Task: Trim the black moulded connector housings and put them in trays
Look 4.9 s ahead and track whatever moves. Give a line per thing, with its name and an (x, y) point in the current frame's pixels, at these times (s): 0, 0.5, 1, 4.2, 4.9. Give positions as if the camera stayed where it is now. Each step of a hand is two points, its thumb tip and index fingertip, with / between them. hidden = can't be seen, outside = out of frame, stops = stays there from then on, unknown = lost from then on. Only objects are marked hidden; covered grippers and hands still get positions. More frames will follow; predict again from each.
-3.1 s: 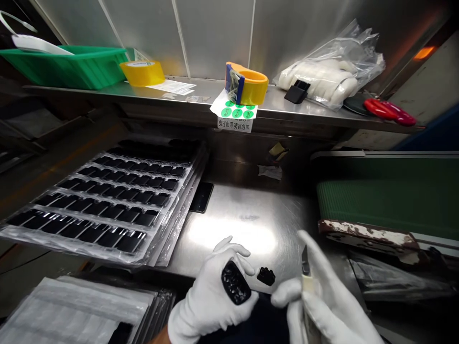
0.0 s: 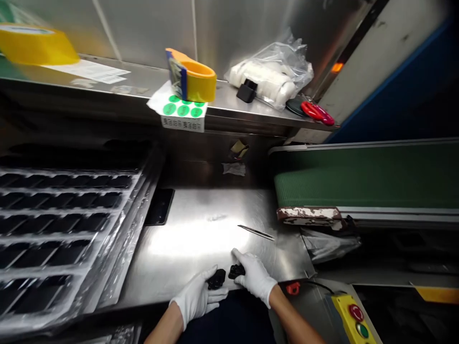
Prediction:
black connector housing: (216, 279) (242, 243) stops
black connector housing: (236, 271) (244, 240) stops
right hand: (238, 282)/(234, 249) (296, 297)/(291, 287) outside outside outside

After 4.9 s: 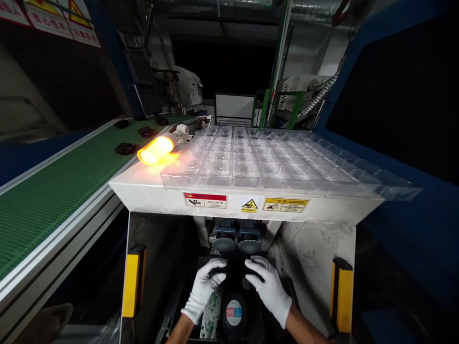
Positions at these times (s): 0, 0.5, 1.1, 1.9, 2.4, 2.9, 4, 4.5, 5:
left hand: (225, 274)/(224, 267) (224, 273)/(226, 270) outside unknown
right hand: (249, 271)/(244, 261) (204, 261)/(212, 265) (248, 265)/(255, 276) unknown

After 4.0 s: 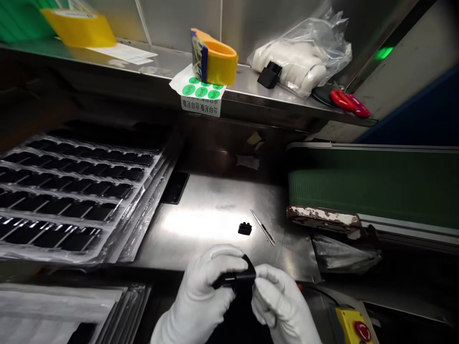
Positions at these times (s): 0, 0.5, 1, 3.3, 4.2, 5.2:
black connector housing: (237, 277) (251, 266) outside outside (274, 329) outside
red air blow gun: (294, 283) (294, 283) (297, 285) outside (335, 331) (295, 292)
left hand: (241, 285)/(250, 275) (240, 309)/(251, 255) outside/(272, 335) outside (264, 304)/(265, 306) (204, 342)/outside
right hand: (254, 281)/(252, 295) (265, 289)/(249, 304) (293, 273)/(289, 272) outside (321, 326)/(317, 316) outside/(206, 303)

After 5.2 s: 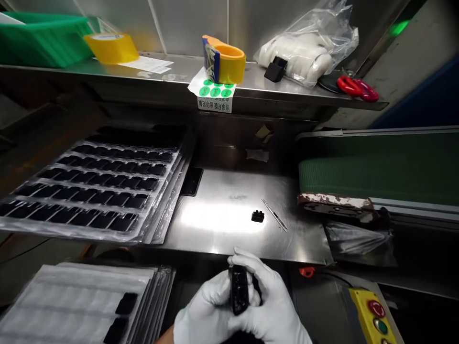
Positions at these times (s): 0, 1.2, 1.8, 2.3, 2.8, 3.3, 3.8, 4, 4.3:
black connector housing: (239, 289) (253, 212) (250, 213) (253, 211) (249, 223) (246, 241) (257, 236) (267, 230) (263, 225)
left hand: (232, 283)/(248, 296) (257, 214)/(256, 196) (263, 216)/(250, 199) (257, 221)/(258, 203) (242, 214)/(262, 223) (228, 239)/(256, 244) (239, 236)/(268, 242) (262, 223)/(279, 235) (269, 215)/(278, 228)
right hand: (228, 335)/(230, 263) (258, 223)/(262, 220) (254, 235)/(258, 229) (267, 210)/(266, 223) (243, 261)/(247, 192) (254, 238)/(246, 189) (266, 282)/(248, 196) (268, 270)/(251, 199) (268, 257)/(253, 200)

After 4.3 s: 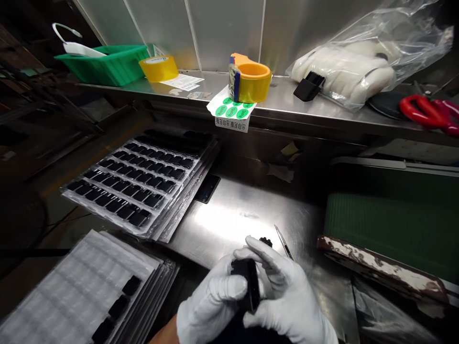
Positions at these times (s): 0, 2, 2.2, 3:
black connector housing: (246, 285) (176, 206) (159, 156) hidden
black connector housing: (265, 242) hidden hidden (226, 218)
left hand: (251, 282)/(263, 300) (186, 210)/(185, 202) (165, 157)/(166, 157) (186, 159)/(195, 150)

